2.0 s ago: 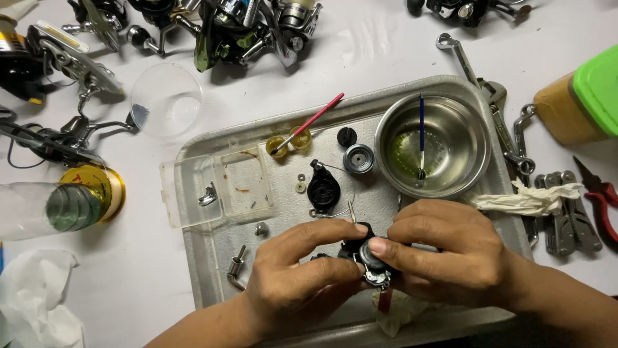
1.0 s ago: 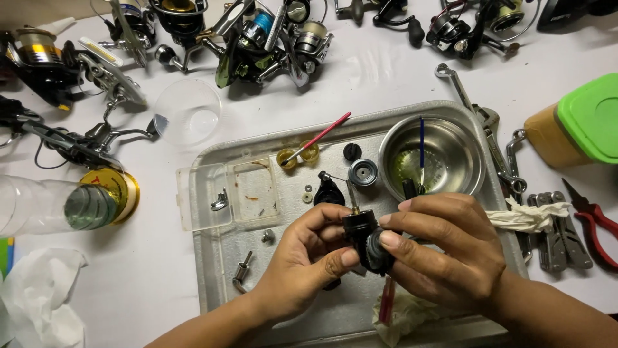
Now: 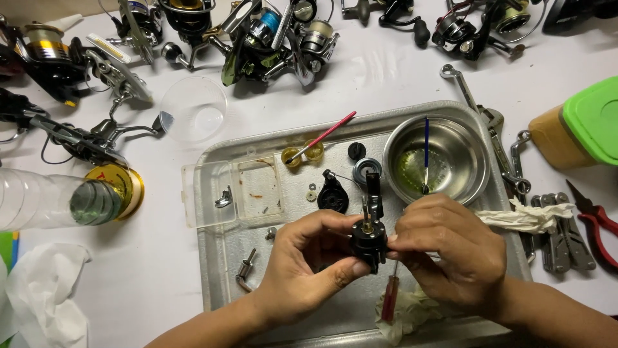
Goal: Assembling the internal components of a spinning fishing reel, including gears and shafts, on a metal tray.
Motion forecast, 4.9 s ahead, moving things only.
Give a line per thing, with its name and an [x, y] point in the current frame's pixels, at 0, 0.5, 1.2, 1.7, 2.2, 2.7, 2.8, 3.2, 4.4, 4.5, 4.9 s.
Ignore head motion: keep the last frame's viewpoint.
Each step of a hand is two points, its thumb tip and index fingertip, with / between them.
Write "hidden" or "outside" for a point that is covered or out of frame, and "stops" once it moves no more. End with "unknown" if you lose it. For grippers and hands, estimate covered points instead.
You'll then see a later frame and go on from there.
black spinning reel body: [368, 240] [367, 239] [374, 238] [372, 245] [372, 247] [369, 251] [370, 252] [375, 255] [377, 259] [378, 259] [381, 269]
left hand: [364, 267]/[361, 227] [366, 266]/[358, 229] [372, 268]/[359, 225] [372, 274]/[351, 245] [371, 277]/[352, 245] [368, 280]/[348, 253] [369, 280]/[350, 258] [366, 281]/[353, 263] [371, 291]/[350, 266] [371, 292]/[351, 268] [372, 301]/[356, 274]
right hand: [395, 245]/[392, 243] [385, 250]/[389, 244] [389, 239]/[385, 239] [379, 247]/[370, 247] [372, 248]/[371, 250] [374, 258]/[365, 260] [369, 254]/[367, 263] [377, 255]/[381, 267] [382, 267]/[391, 268] [383, 267]/[387, 267] [379, 267]/[382, 274]

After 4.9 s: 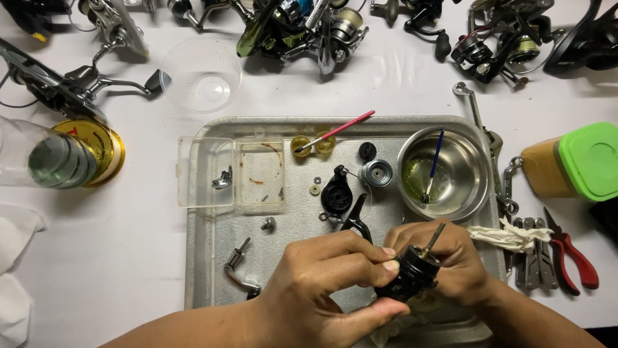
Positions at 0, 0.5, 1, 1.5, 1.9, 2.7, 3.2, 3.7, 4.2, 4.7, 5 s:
black spinning reel body: [410, 275] [413, 274] [393, 251] [383, 262] [382, 268] [378, 271] [379, 280] [381, 274] [378, 273] [378, 279] [375, 281]
gray drive gear with shaft: hidden hidden [408, 260] [403, 264] [399, 267] [403, 268] [409, 274] [416, 272] [412, 273] stops
left hand: [405, 307]/[389, 278] [407, 309]/[389, 280] [394, 280]/[379, 203] [382, 279]/[375, 239] [376, 284]/[376, 251] [375, 292]/[367, 250] [376, 301]/[372, 250] [379, 300]/[370, 249] [377, 294]/[364, 253] [376, 294]/[370, 261] [374, 298]/[362, 269]
right hand: [408, 272]/[399, 279] [406, 271]/[406, 283] [411, 269]/[414, 255] [413, 264]/[411, 253] [410, 268]/[406, 258] [417, 273]/[407, 261] [418, 281]/[413, 271] [440, 277]/[412, 264] [424, 282]/[409, 264] [420, 283]/[408, 264] [420, 285]/[408, 269]

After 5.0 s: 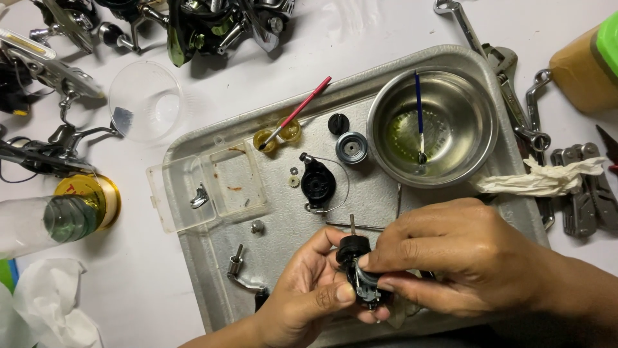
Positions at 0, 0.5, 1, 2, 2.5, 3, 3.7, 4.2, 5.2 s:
black spinning reel body: [359, 270] [363, 274] [355, 265] [340, 247] [339, 228] [340, 228] [341, 227] [345, 229] [343, 242]
gray drive gear with shaft: [367, 274] [371, 277] [365, 270] [349, 256] [345, 236] [345, 237] [346, 239] [348, 240] [358, 247]
left hand: [352, 292]/[350, 256] [353, 296]/[354, 257] [348, 292]/[347, 239] [338, 272]/[329, 212] [339, 246]/[329, 193] [341, 244]/[331, 200] [341, 244]/[333, 203] [327, 244]/[337, 198] [341, 273]/[339, 224]
right hand: [380, 282]/[366, 265] [396, 292]/[369, 270] [372, 286]/[369, 257] [361, 274]/[361, 231] [353, 246]/[357, 212] [355, 247]/[360, 218] [354, 247]/[362, 225] [358, 248]/[368, 219] [369, 250]/[363, 232]

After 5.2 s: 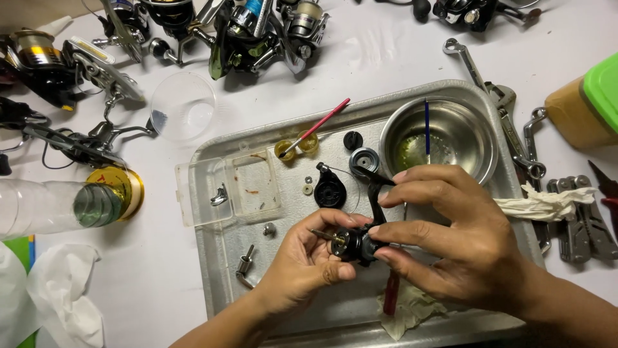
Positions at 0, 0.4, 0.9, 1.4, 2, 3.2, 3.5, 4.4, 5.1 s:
gray drive gear with shaft: [371, 245] [367, 246] [369, 244] [398, 232] [410, 233] [403, 230] [399, 231] [399, 236] [392, 240]
left hand: [352, 270]/[352, 228] [358, 273]/[360, 227] [362, 273]/[357, 228] [354, 273]/[358, 228] [353, 280]/[355, 232] [346, 283]/[346, 227] [344, 278]/[346, 225] [317, 265]/[351, 219] [324, 268]/[357, 223]
right hand: [380, 248]/[376, 231] [375, 252]/[376, 239] [377, 248]/[376, 237] [410, 231]/[409, 225] [422, 230]/[418, 224] [416, 226]/[412, 223] [410, 225]/[408, 224] [409, 231]/[407, 232] [403, 238]/[404, 234]

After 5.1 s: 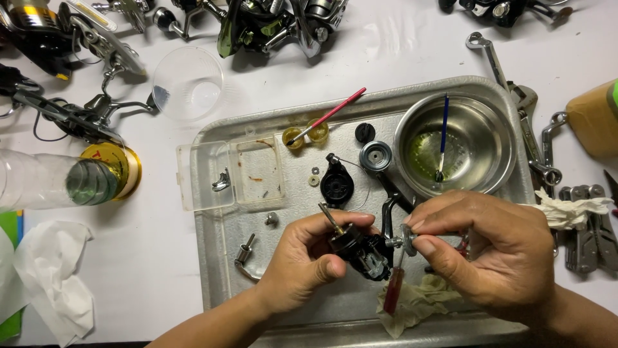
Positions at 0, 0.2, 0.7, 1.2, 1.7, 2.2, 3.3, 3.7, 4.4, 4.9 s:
black spinning reel body: [362, 251] [363, 251] [364, 260] [367, 260] [365, 256] [366, 247] [365, 247] [365, 241] [368, 230] [356, 222]
gray drive gear with shaft: [408, 241] [408, 241] [388, 260] [379, 261] [372, 257] [374, 248] [373, 251] [372, 245] [377, 235] [395, 237]
left hand: [337, 266]/[368, 220] [340, 266]/[370, 222] [340, 254]/[382, 229] [346, 252]/[385, 234] [347, 243]/[381, 232] [349, 245]/[359, 221] [351, 243]/[358, 221] [348, 235]/[356, 218] [352, 246]/[366, 189] [337, 232]/[340, 213]
right hand: [419, 239]/[421, 235] [417, 240]/[419, 234] [398, 260]/[398, 252] [387, 263]/[391, 253] [379, 257]/[382, 249] [380, 251]/[382, 241] [386, 256]/[384, 243] [382, 251]/[384, 237] [385, 242]/[393, 234] [409, 246]/[411, 236]

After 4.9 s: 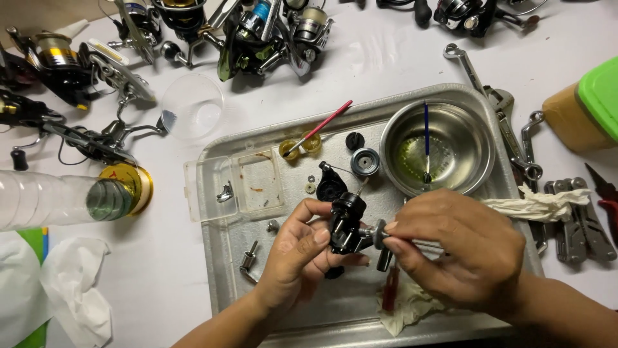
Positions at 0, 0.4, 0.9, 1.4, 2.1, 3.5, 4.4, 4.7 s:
black spinning reel body: [347, 223] [305, 208] [300, 201] [290, 205] [338, 247] [348, 256] stops
gray drive gear with shaft: [380, 234] [376, 233] [349, 236] [316, 217] stops
red-handled screwdriver: [394, 272] [394, 272] [394, 272] [394, 272] [371, 294] [407, 282] [406, 299] [402, 298]
left hand: [328, 233]/[333, 216] [277, 211]/[297, 196] [274, 203]/[292, 189] [262, 211]/[288, 188] [342, 276]/[328, 226] [351, 266]/[342, 253] stops
right hand: [388, 240]/[390, 231] [384, 230]/[387, 230] [366, 233]/[369, 232] [404, 257]/[386, 242] [388, 275]/[380, 269] [409, 279]/[421, 276] [389, 291]/[418, 302] [382, 291]/[408, 307]

